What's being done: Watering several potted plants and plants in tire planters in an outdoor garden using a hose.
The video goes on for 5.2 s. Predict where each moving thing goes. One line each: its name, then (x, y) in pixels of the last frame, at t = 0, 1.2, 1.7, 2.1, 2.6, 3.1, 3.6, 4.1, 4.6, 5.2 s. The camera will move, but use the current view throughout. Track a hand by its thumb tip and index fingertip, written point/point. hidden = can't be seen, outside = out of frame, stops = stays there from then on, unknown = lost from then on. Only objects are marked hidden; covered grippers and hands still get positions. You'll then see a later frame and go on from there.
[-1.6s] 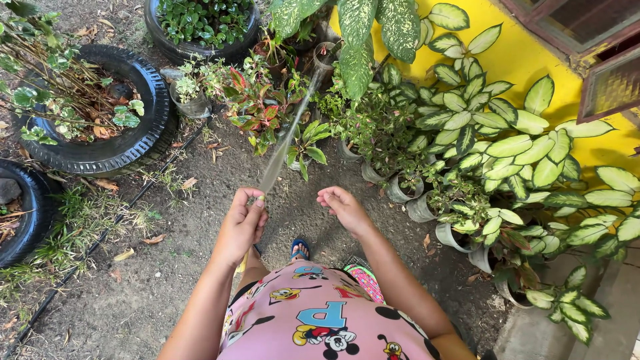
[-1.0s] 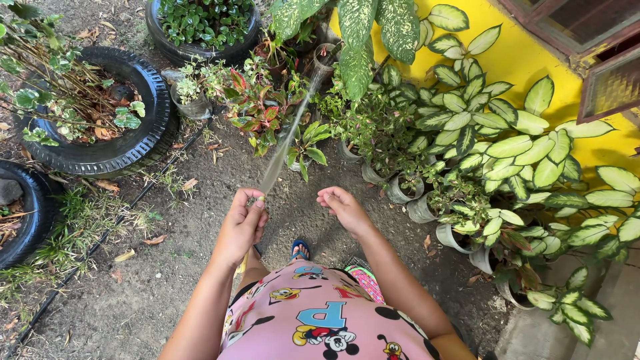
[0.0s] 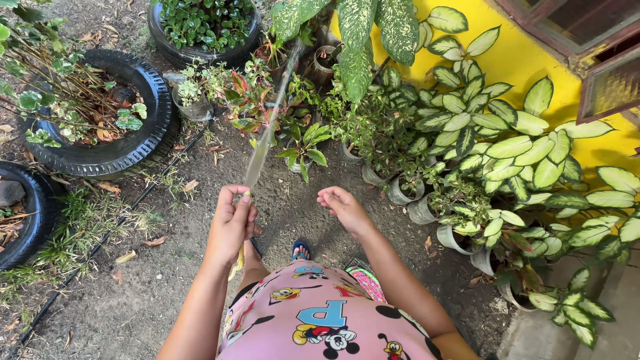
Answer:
yellow garden hose: (239, 260) (239, 259) (239, 259) (239, 259) (238, 260) (236, 260) (237, 261) (235, 262) (228, 273) (200, 272)
left hand: (248, 197)/(249, 192) (247, 198)/(247, 193) (247, 199)/(247, 193) (247, 199)/(247, 193) (241, 198)/(242, 194) (234, 199)/(234, 194) (233, 200)/(233, 196) (216, 203)/(214, 200) (212, 217)/(212, 214) (184, 219)/(184, 216)
right hand: (326, 195)/(319, 196) (327, 195)/(319, 196) (326, 196)/(319, 197) (326, 195)/(319, 196) (326, 195)/(319, 196) (326, 196)/(318, 196) (325, 196)/(319, 196) (326, 196)/(319, 197) (323, 199)/(316, 199) (297, 213)/(291, 213)

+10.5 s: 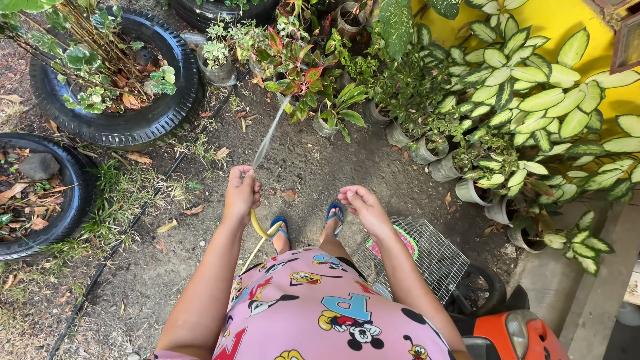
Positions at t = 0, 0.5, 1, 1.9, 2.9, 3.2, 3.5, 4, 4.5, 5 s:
yellow garden hose: (257, 226) (257, 226) (259, 227) (259, 226) (289, 226) (308, 216) (319, 213) (357, 203) (350, 208) (347, 213)
left hand: (252, 171)/(253, 171) (253, 171)/(254, 171) (256, 172)/(256, 172) (258, 172)/(259, 172) (304, 177)/(304, 175) (322, 164)/(320, 164) (333, 148)/(335, 144) (304, 192)/(307, 185) (274, 176)/(280, 168) (272, 180)/(279, 173)
right hand: (350, 193)/(341, 192) (351, 193)/(343, 193) (348, 190)/(340, 189) (349, 189)/(341, 188) (358, 195)/(351, 192) (324, 193)/(314, 194) (327, 172)/(318, 173) (373, 156)/(373, 144) (366, 162)/(362, 155) (356, 173)/(353, 165)

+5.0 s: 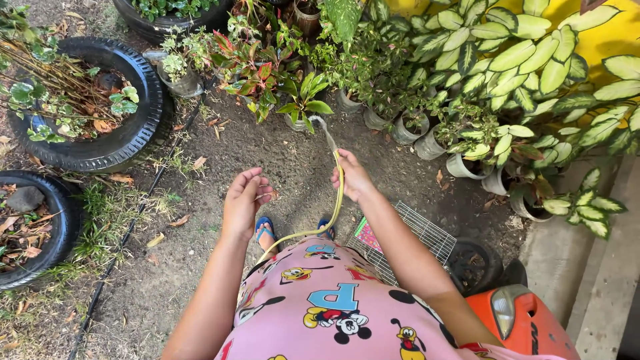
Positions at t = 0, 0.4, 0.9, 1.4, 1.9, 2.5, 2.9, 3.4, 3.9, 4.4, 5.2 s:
yellow garden hose: (339, 199) (340, 200) (339, 199) (339, 199) (339, 199) (349, 189) (354, 181) (356, 176) stops
left hand: (255, 179)/(261, 171) (253, 177)/(258, 170) (254, 177)/(259, 169) (255, 175)/(260, 168) (256, 173)/(261, 167) (258, 172)/(264, 166) (261, 174)/(266, 167) (265, 178)/(270, 171) (267, 178)/(273, 172) (269, 179)/(275, 172) (284, 180)/(289, 174)
right hand: (340, 158)/(336, 151) (341, 159)/(337, 151) (341, 157)/(337, 150) (341, 158)/(336, 150) (341, 159)/(337, 151) (366, 144)/(364, 133) (371, 136)/(369, 124) (374, 129)/(369, 117) stops

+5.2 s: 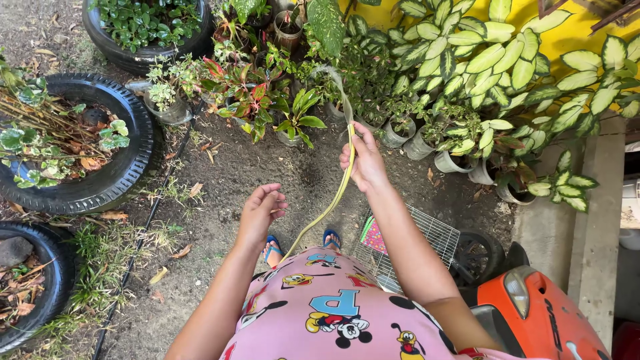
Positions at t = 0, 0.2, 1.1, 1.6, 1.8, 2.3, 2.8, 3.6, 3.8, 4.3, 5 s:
yellow garden hose: (345, 180) (345, 179) (301, 204) (284, 200) (285, 203) (297, 214) (312, 216) stops
left hand: (274, 194)/(279, 187) (282, 195)/(288, 188) (313, 146)/(313, 130) (290, 143)/(288, 138) (290, 147)/(288, 143) (312, 163)/(312, 159) (328, 165)/(326, 160) stops
right hand: (355, 136)/(351, 123) (356, 134)/(351, 123) (316, 145)/(309, 135) (332, 149)/(332, 138) (344, 151)/(344, 139) (354, 160)/(350, 150) (361, 166)/(355, 158) stops

